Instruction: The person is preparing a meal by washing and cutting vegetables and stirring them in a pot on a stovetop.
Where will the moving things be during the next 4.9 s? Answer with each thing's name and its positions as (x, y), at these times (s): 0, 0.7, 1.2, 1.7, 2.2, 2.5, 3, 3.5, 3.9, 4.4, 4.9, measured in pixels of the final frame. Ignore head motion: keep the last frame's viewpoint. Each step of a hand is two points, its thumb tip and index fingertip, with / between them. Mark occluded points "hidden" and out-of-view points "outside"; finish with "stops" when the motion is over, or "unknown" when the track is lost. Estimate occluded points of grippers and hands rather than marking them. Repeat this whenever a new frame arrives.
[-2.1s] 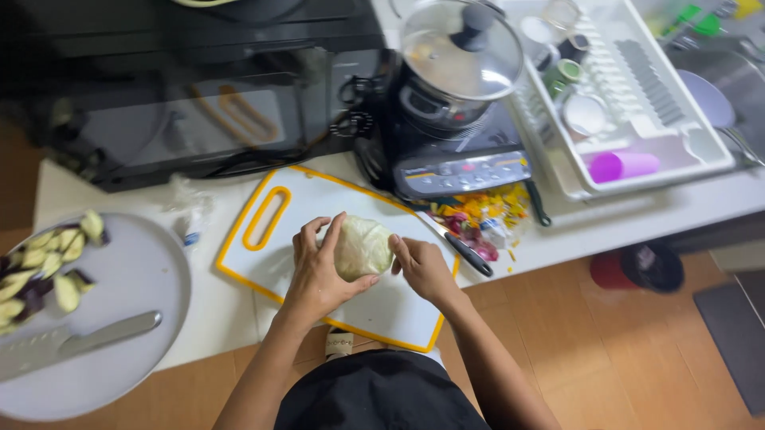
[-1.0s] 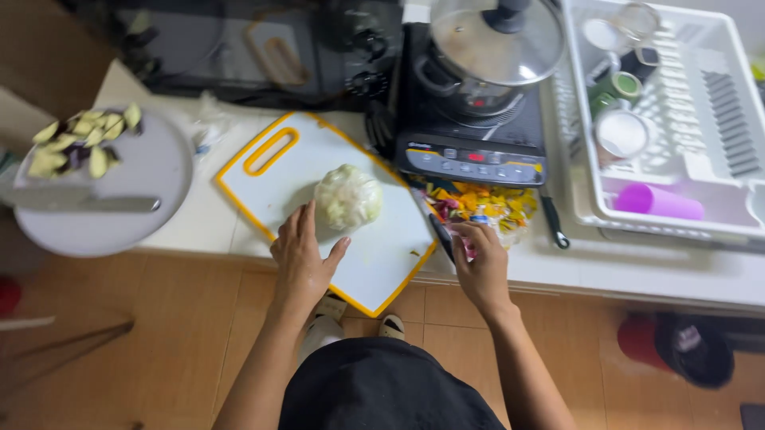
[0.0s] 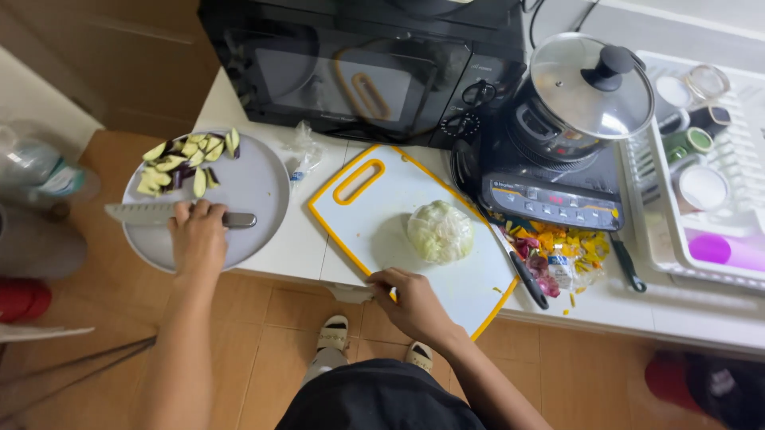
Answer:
small green cabbage: (440, 232) (440, 232) (448, 239) (432, 249) (435, 247) (439, 241) (435, 237) (437, 235) (439, 235) (440, 234) (443, 229)
large steel chef's knife: (177, 215) (479, 253) (492, 270) (476, 256) (457, 255) (454, 251) (470, 241) (454, 234) (451, 237) (449, 218) (453, 224)
left hand: (220, 230)/(223, 212) (428, 290)/(431, 238) (448, 268)/(439, 209) (428, 298)/(444, 270) (440, 251)/(427, 232) (433, 243)/(426, 232) (404, 212)/(405, 210) (438, 237)/(427, 221) (435, 237)/(425, 229) (432, 241)/(423, 235) (431, 232)/(426, 229)
right hand: (378, 286)/(372, 277) (486, 278)/(465, 277) (491, 284)/(476, 286) (467, 292)/(473, 280) (454, 305)/(465, 288) (452, 306)/(464, 291) (474, 298)/(485, 283) (460, 288)/(470, 276) (456, 291)/(467, 294) (451, 273)/(462, 272) (455, 278)/(468, 276)

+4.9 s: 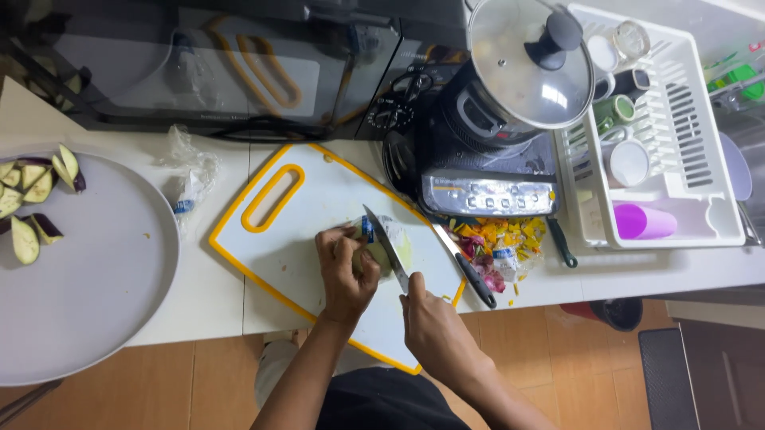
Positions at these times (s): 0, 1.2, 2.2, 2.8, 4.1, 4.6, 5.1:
small green cabbage: (382, 245) (385, 243) (381, 252) (382, 223) (376, 233) (373, 230) (371, 227)
large steel chef's knife: (396, 263) (405, 268) (396, 248) (388, 242) (396, 268) (387, 263) (380, 256)
left hand: (369, 251)/(362, 247) (364, 245)/(364, 242) (527, 180)/(612, 111) (380, 195)/(381, 170) (373, 240)/(364, 238) (363, 236)/(359, 231) (373, 232)/(357, 222)
right hand: (402, 301)/(415, 296) (409, 297)/(421, 292) (395, 270)/(407, 267) (389, 270)/(403, 270) (403, 300)/(417, 288) (393, 298)/(401, 290) (384, 281)/(393, 263)

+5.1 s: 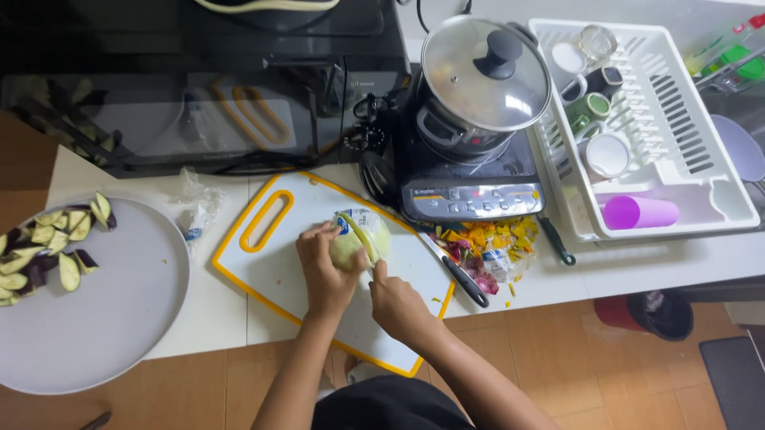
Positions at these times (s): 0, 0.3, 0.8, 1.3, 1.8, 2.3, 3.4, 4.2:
small green cabbage: (360, 240) (360, 254) (333, 230) (344, 222) (360, 226) (361, 219) (291, 251) (299, 257)
large steel chef's knife: (368, 265) (375, 271) (352, 253) (368, 239) (364, 226) (371, 242) (353, 267) (335, 276)
left hand: (351, 240)/(336, 232) (380, 281)/(368, 249) (323, 229)/(314, 216) (342, 217)/(326, 205) (357, 226)/(344, 215) (352, 223)/(341, 215) (309, 259)/(273, 228) (248, 256)/(282, 232)
right hand: (373, 288)/(381, 271) (389, 293)/(397, 288) (379, 286)/(384, 270) (387, 275)/(401, 268) (379, 255)/(385, 240) (376, 268)/(384, 262) (364, 299)/(378, 293) (347, 303)/(361, 275)

